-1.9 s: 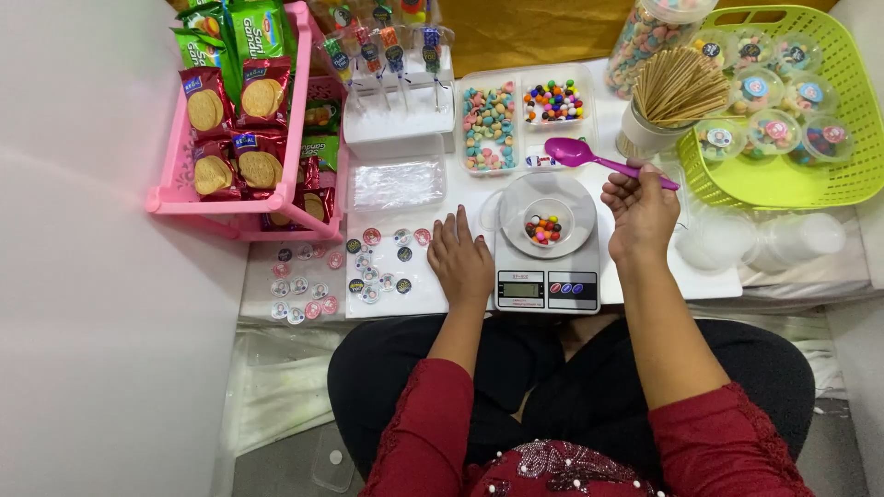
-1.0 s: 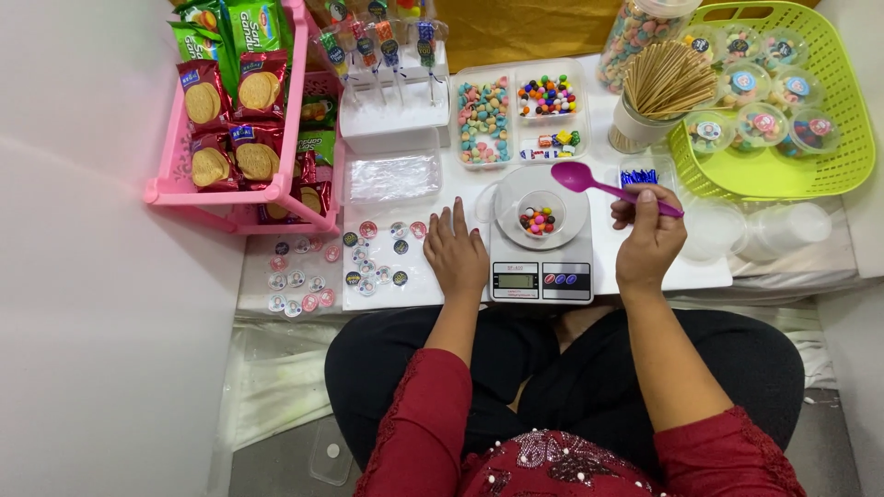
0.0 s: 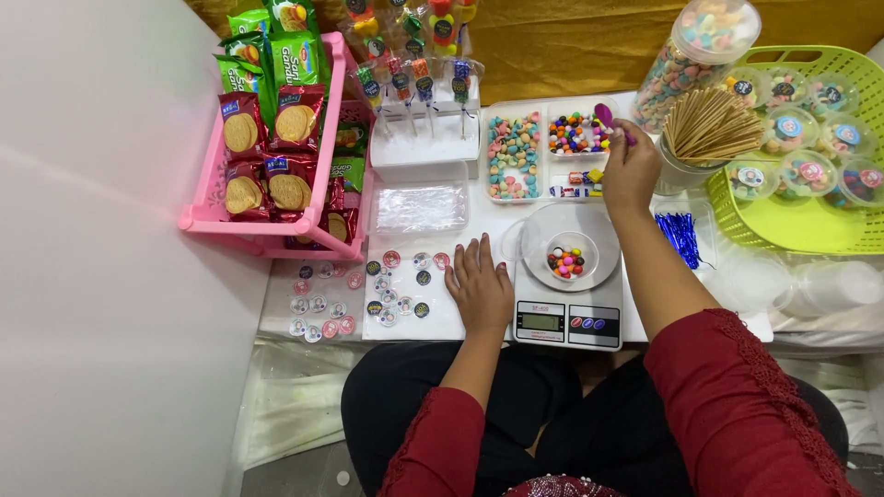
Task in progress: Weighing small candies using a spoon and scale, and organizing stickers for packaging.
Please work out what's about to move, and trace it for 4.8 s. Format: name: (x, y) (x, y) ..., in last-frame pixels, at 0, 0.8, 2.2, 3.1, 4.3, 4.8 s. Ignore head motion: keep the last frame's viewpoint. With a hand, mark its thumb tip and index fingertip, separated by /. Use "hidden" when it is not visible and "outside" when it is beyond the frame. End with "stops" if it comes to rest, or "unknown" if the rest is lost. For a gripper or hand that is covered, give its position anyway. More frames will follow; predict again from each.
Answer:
purple plastic spoon: (613, 124) (608, 130) (639, 235) (606, 264) (606, 139) (616, 128)
right hand: (621, 131)/(616, 122) (625, 129)/(618, 122) (713, 216)/(668, 225) (634, 248)/(606, 264) (615, 138)/(605, 136) (623, 131)/(615, 130)

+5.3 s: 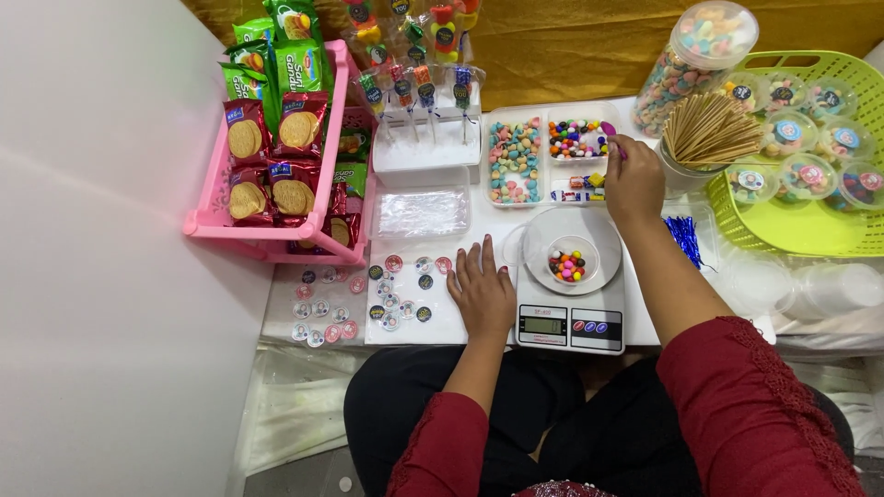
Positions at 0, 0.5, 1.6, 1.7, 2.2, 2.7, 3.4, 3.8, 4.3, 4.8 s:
purple plastic spoon: (613, 139) (602, 134) (588, 137) (585, 138) (581, 138) (602, 134) (589, 124) (593, 138) (599, 152) (611, 158)
right hand: (613, 144)/(611, 140) (604, 150)/(598, 140) (596, 139)/(590, 136) (592, 146)/(586, 143) (588, 137)/(582, 136) (608, 131)/(603, 132) (597, 118)/(591, 119) (610, 130)/(597, 131) (627, 151)/(616, 146) (643, 163)/(633, 156)

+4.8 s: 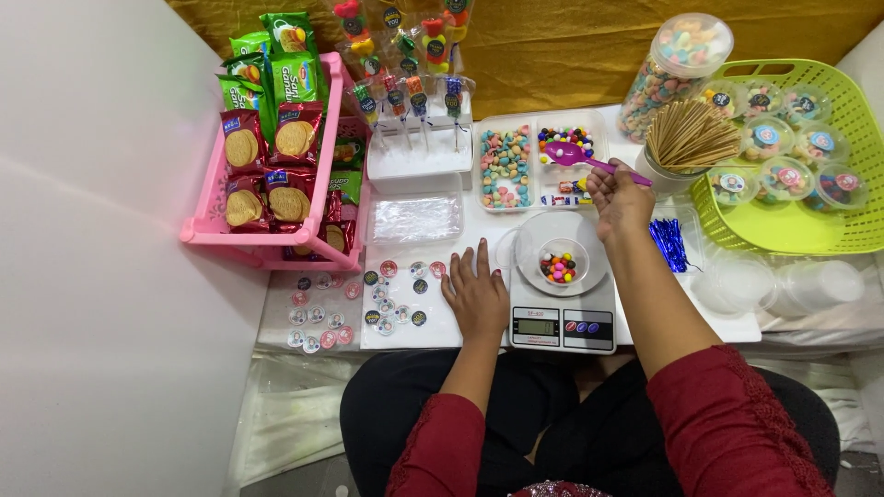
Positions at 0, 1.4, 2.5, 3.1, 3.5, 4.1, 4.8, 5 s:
purple plastic spoon: (594, 163) (622, 190) (578, 155) (590, 165) (606, 191) (628, 244) (617, 185) (602, 158)
small orange candy: hidden hidden hidden (545, 155) (568, 179) (575, 241) hidden hidden
right hand: (625, 167)/(614, 161) (645, 189)/(631, 189) (599, 153)/(592, 148) (618, 167)/(608, 161) (642, 193)/(631, 188) (666, 239)/(653, 238) (646, 183)/(635, 179) (619, 157)/(608, 154)

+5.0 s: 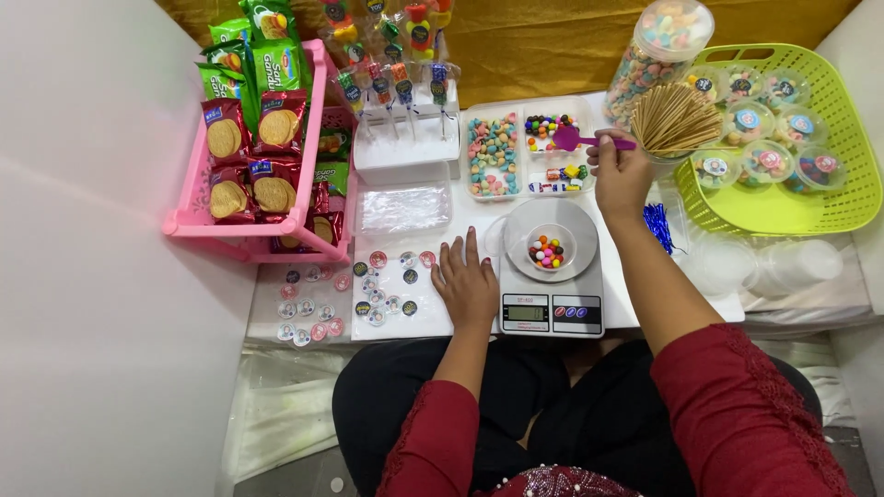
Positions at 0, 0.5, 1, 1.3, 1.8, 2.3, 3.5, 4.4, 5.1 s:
purple plastic spoon: (591, 141) (562, 133) (581, 144) (598, 151) (625, 222) (624, 240) (555, 120) (569, 116) (548, 109)
small orange candy: hidden hidden hidden (545, 142) (562, 223) hidden hidden hidden hidden
right hand: (607, 139)/(597, 137) (577, 127)/(567, 125) (607, 145)/(600, 140) (633, 149)/(625, 146) (667, 210)/(654, 211) (647, 228)/(632, 234) (559, 130)/(550, 120) (580, 115)/(569, 114) (554, 107)/(547, 108)

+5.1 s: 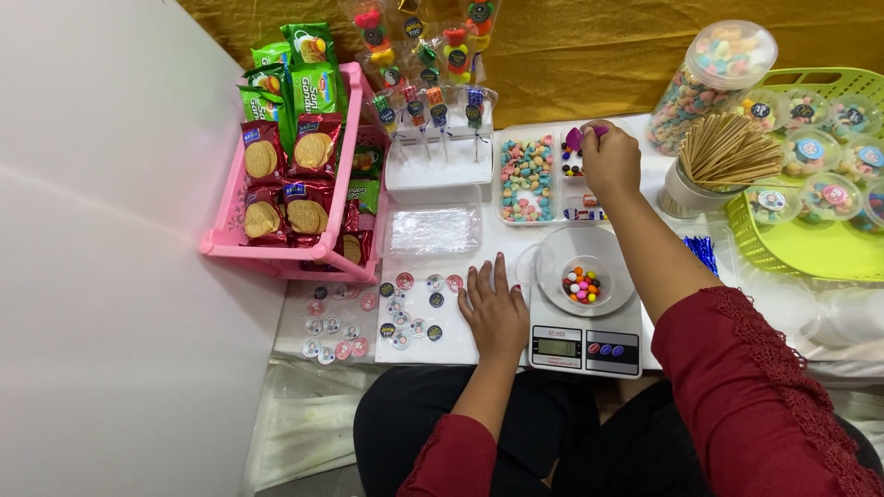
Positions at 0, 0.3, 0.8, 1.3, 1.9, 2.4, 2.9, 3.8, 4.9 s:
purple plastic spoon: (584, 135) (582, 140) (589, 147) (607, 165) (643, 199) (675, 264) (675, 285) (670, 295) (618, 163)
small dark candy: hidden hidden hidden hidden (612, 185) (636, 253) (616, 272) (616, 283) hidden
right hand: (590, 134)/(583, 135) (589, 140)/(582, 140) (602, 144)/(592, 145) (633, 170)/(625, 162) (678, 204)/(665, 196) (721, 269)/(703, 262) (721, 288)/(704, 281) (712, 294)/(692, 291) (631, 157)/(622, 156)

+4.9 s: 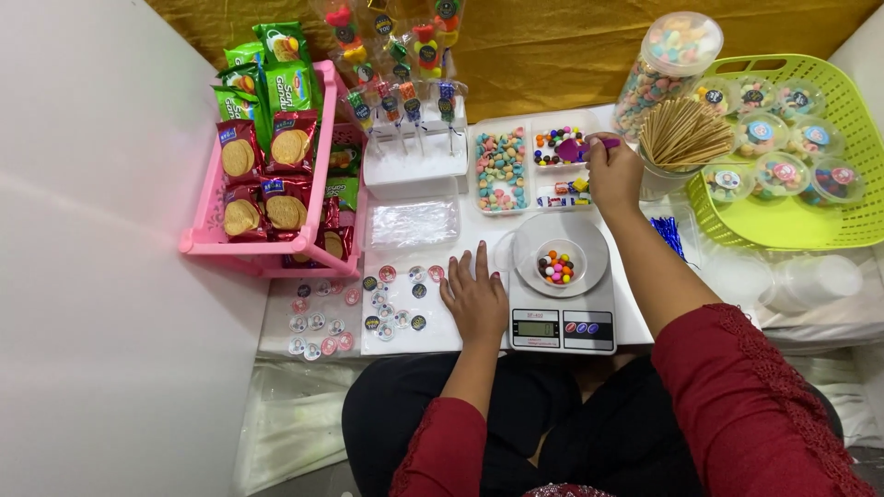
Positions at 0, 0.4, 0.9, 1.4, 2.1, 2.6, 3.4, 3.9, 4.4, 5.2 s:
purple plastic spoon: (586, 148) (587, 149) (590, 156) (602, 171) (615, 236) (624, 270) (608, 161) (583, 155) (582, 158) (596, 180)
small orange candy: hidden hidden (547, 145) (559, 161) (569, 228) hidden hidden hidden hidden hidden
right hand: (597, 142)/(589, 141) (610, 143)/(596, 142) (616, 156)/(605, 151) (637, 173)/(624, 166) (658, 237)/(642, 232) (653, 265)/(634, 267) (633, 160)/(622, 155) (606, 149)/(595, 147) (610, 156)/(598, 152) (634, 181)/(620, 176)

